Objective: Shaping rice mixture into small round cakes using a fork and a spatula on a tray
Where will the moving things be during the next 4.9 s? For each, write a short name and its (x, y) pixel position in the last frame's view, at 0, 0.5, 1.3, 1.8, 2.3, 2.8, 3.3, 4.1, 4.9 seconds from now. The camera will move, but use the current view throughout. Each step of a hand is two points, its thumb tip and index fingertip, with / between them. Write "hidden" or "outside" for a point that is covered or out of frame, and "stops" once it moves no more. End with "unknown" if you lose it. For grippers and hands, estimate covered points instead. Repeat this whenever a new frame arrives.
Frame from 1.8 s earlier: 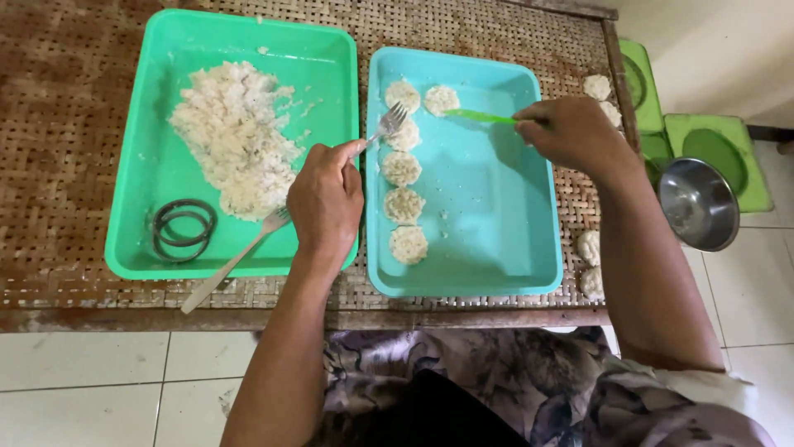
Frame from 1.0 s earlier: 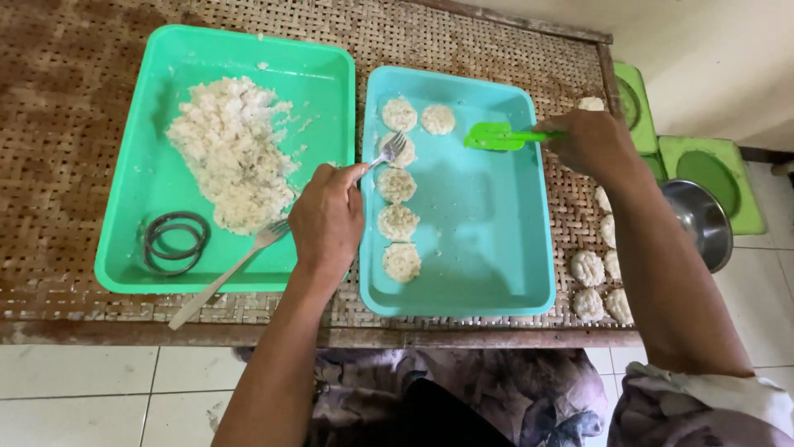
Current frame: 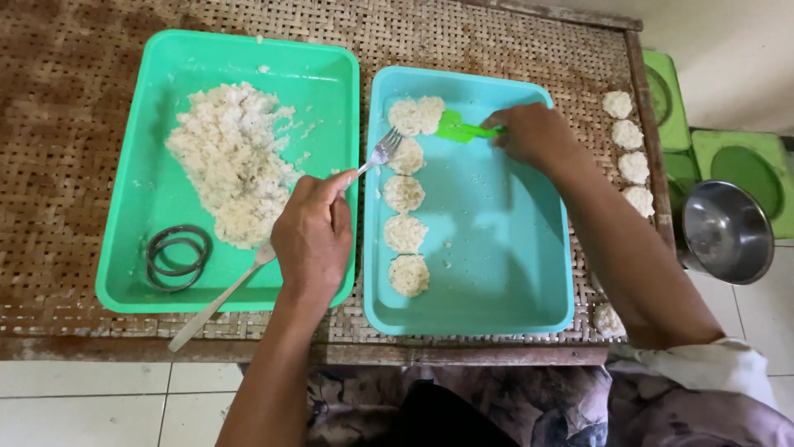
green plastic spatula: (476, 130) (523, 130) (650, 251) (654, 248) (655, 249) (668, 253) (665, 251) (706, 251) (675, 253)
small shiny metal fork: (368, 165) (380, 172) (608, 229) (600, 228) (603, 228) (601, 228) (607, 232) (597, 230) (595, 242)
small round rice cake: (428, 114) (477, 102) (626, 218) (630, 217) (622, 216) (624, 217) (619, 215) (617, 221) (604, 218)
left hand: (335, 196)/(357, 175) (349, 203)/(366, 186) (577, 233)/(602, 225) (572, 233)/(591, 225) (570, 232)/(588, 226) (570, 234)/(587, 228) (578, 238)/(595, 230) (569, 232)/(587, 222) (567, 245)/(583, 238)
right hand: (500, 141)/(489, 132) (540, 159)/(536, 131) (665, 275)/(664, 252) (673, 274)/(669, 254) (677, 277)/(670, 259) (693, 282)/(693, 260) (689, 282)/(685, 263) (716, 282)/(730, 265) (701, 292)/(697, 269)

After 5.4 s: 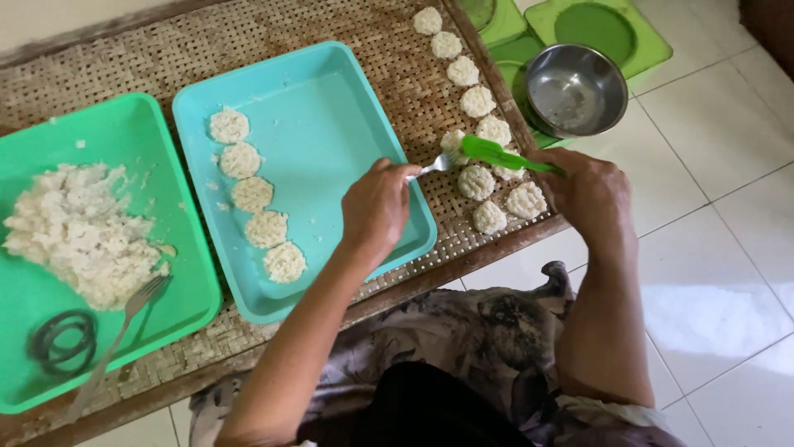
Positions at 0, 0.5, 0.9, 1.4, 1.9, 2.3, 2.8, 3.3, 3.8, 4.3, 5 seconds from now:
green plastic spatula: (510, 159) (515, 156) (529, 139) (513, 150) (482, 154) (474, 154) (467, 143) (492, 141) (497, 148) (501, 140) (497, 140)
small shiny metal fork: (423, 171) (407, 150) (398, 173) (387, 177) (386, 185) (385, 184) (388, 182) (398, 176) stops
left hand: (397, 183)/(415, 170) (384, 160)/(404, 152) (373, 185)/(390, 171) (362, 192)/(376, 177) (365, 200)/(377, 185) (365, 200)/(375, 183) (367, 199)/(379, 181) (373, 199)/(386, 177) stops
right hand: (548, 181)/(539, 163) (545, 177)/(535, 158) (574, 153)/(561, 141) (576, 146)/(549, 132) (512, 136)/(500, 128) (512, 137)/(493, 133) (498, 139)/(486, 120) (541, 149)/(535, 134) (542, 152)/(533, 143) (545, 142)/(535, 137) (538, 132)/(532, 131)

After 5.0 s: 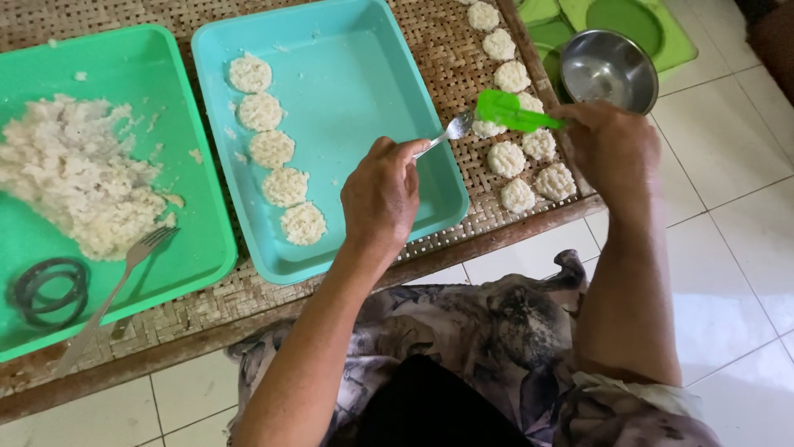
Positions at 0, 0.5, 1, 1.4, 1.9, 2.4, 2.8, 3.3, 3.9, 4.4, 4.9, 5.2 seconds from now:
green plastic spatula: (526, 118) (539, 113) (534, 116) (506, 97) (500, 96) (516, 100) (520, 117) (534, 103) (541, 105) (520, 88) (537, 103) (529, 120)
right hand: (570, 112)/(563, 111) (589, 114)/(576, 117) (576, 119)/(569, 113) (548, 101)/(527, 93) (538, 88)/(523, 87) (573, 98)/(554, 90) (572, 106)/(553, 106) (589, 106)/(577, 96) (590, 120)/(567, 92) (568, 96)/(535, 66) (602, 98)/(584, 79) (586, 125)/(562, 97)

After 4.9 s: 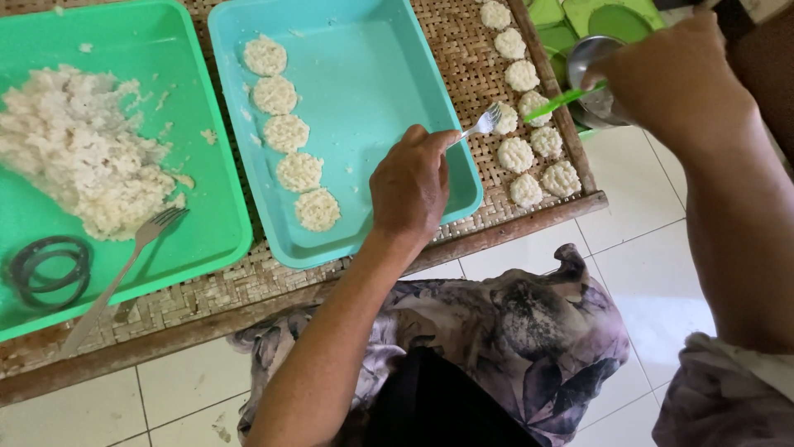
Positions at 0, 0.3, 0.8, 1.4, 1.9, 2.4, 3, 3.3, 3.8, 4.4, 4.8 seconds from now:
green plastic spatula: (561, 99) (551, 116) (542, 114) (562, 132) (561, 124) (558, 130) (554, 130) (575, 113) (562, 118) (573, 124) (565, 114)
right hand: (628, 97)/(609, 77) (609, 123)/(586, 95) (599, 113)/(566, 97) (611, 145)/(596, 130) (606, 137)/(592, 122) (604, 145)/(588, 127) (603, 138)/(591, 127) (627, 122)/(609, 115) (610, 130)/(596, 120) (621, 135)/(603, 125) (612, 124)/(598, 116)

